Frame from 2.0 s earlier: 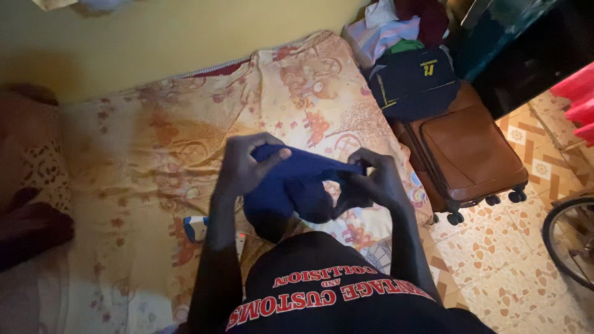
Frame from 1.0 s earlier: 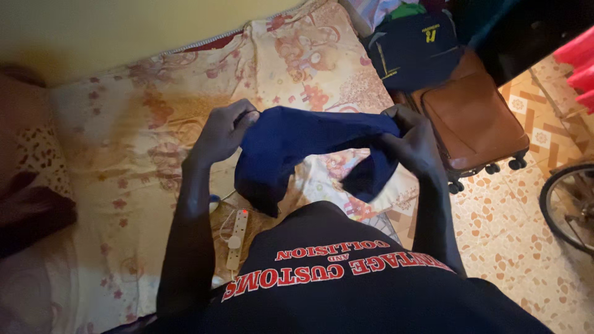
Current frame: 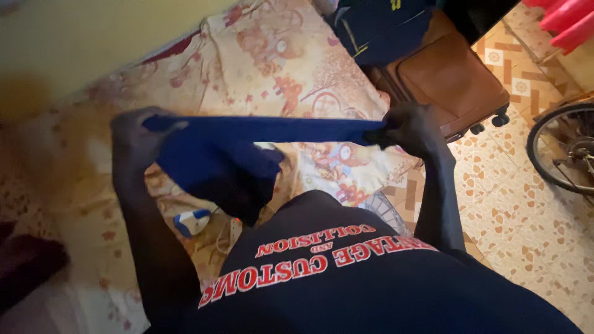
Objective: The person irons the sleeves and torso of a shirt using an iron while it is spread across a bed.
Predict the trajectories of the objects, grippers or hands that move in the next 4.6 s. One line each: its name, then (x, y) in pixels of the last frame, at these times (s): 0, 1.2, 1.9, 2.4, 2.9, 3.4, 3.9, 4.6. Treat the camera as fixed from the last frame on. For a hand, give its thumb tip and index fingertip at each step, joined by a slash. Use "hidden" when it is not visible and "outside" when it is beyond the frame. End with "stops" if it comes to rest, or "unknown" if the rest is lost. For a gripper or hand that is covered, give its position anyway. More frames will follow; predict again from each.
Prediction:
navy blue long-sleeved shirt: (227, 153) (173, 117) (229, 128) (242, 114) (253, 107) (263, 106) (257, 107) (245, 112)
right hand: (376, 134)/(387, 129) (376, 125)/(387, 104) (364, 147)/(370, 147) (366, 139)/(359, 134) (350, 145)/(361, 140) (344, 142)/(352, 137) (359, 132)/(359, 133) (363, 132)/(367, 127)

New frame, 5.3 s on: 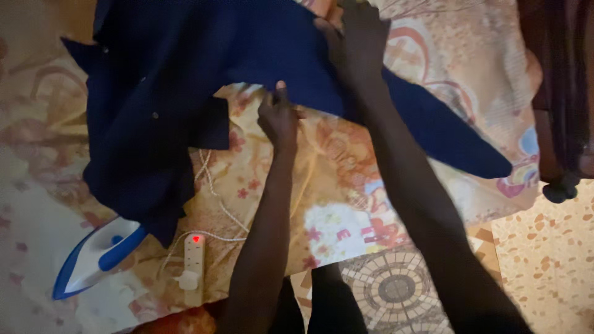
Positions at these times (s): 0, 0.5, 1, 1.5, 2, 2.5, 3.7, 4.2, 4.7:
navy blue long-sleeved shirt: (200, 74) (196, 69) (199, 70) (203, 95) (216, 119) (235, 143) (273, 132) (255, 134) (218, 142)
left hand: (281, 81)/(289, 101) (259, 73)/(264, 92) (257, 81)/(260, 94) (329, 121)/(316, 121) (375, 138)/(366, 131) (389, 168)/(374, 161) (476, 210)/(456, 202) (475, 207)/(465, 208) (376, 168)/(367, 157)
right hand: (322, 27)/(342, 14) outside outside (390, 94)/(400, 86) (413, 115)/(424, 104) (462, 134)/(466, 130) (494, 179)/(508, 184) (510, 178)/(515, 177) (426, 162)/(431, 151)

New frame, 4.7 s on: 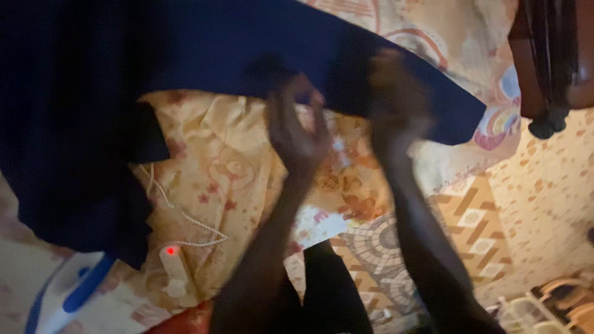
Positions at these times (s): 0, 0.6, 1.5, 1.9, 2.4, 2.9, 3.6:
blue and white iron: (72, 289) (72, 289) (72, 289) (72, 289) (72, 289) (110, 249) (202, 112)
left hand: (315, 98)/(304, 86) (211, 17)/outside (247, 47)/(197, 22) (245, 161)/(251, 159) (171, 263)/(172, 264) (127, 320)/(131, 316) (150, 117)/(143, 106)
right hand: (375, 89)/(380, 75) (248, 44)/(248, 5) (405, 34)/(433, 2) (346, 82)/(361, 57) (136, 262)/(87, 248) (67, 306)/(70, 281) (168, 119)/(178, 73)

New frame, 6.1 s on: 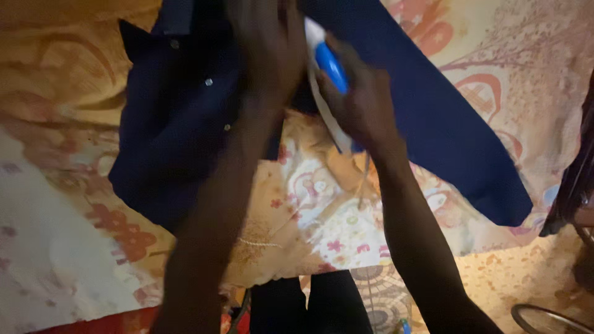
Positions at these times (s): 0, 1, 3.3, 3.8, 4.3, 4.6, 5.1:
blue and white iron: (331, 83) (371, 91) hidden (431, 100) (434, 116) (437, 129) (447, 135)
left hand: (293, 10)/outside (320, 98)/(327, 78) (349, 36)/(337, 3) (355, 40)/(328, 4) (395, 84)/(391, 43) (395, 84)/(390, 42) (394, 83)/(381, 47)
right hand: (318, 74)/(330, 36) (368, 77)/(391, 44) unknown

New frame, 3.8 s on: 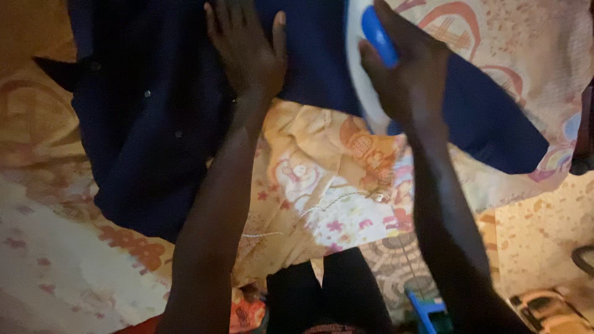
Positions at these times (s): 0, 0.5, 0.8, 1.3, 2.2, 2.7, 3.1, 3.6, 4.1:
blue and white iron: (376, 58) (387, 75) (393, 88) (413, 91) (438, 125) (444, 112) (461, 119) (470, 119) (471, 144)
left hand: (282, 15)/outside (343, 48)/(323, 5) (344, 49)/(322, 4) (342, 48)/(317, 12) (340, 47)/(327, 9) (386, 90)/(402, 51) (391, 86)/(406, 47) (411, 96)/(424, 51) (414, 97)/(429, 53)
right hand: (363, 56)/(377, 18) (388, 59)/(413, 26) (391, 68)/(416, 34) (417, 75)/(442, 47) (451, 106)/(486, 81) (452, 97)/(476, 86) (466, 103)/(503, 85) (474, 102)/(515, 85) (469, 130)/(515, 114)

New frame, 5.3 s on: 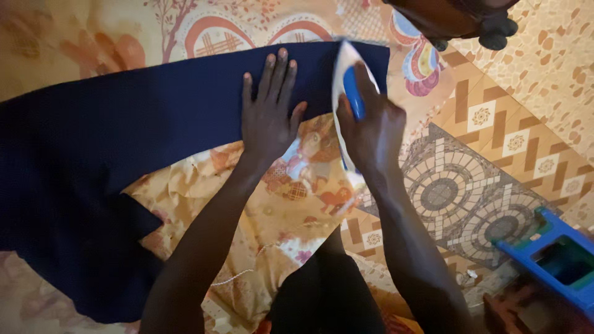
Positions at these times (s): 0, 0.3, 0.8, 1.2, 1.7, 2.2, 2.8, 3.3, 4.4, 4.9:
blue and white iron: (353, 104) (345, 118) (338, 142) (226, 118) (176, 147) (137, 123) (193, 115) (235, 117) (288, 92) (307, 120)
left hand: (305, 103)/(290, 60) (304, 103)/(288, 59) (227, 118)/(191, 91) (145, 150)/(109, 141) (139, 159)/(102, 153) (138, 159)/(99, 151) (134, 157)/(99, 149) (203, 116)/(173, 87) (220, 109)/(193, 78) (224, 108)/(195, 78)
right hand: (341, 95)/(360, 60) (333, 115)/(351, 76) (323, 156)/(319, 117) (220, 148)/(189, 128) (183, 167)/(155, 148) (132, 127)/(110, 101) (185, 102)/(170, 70) (227, 103)/(226, 71) (281, 75)/(290, 44) (295, 110)/(307, 76)

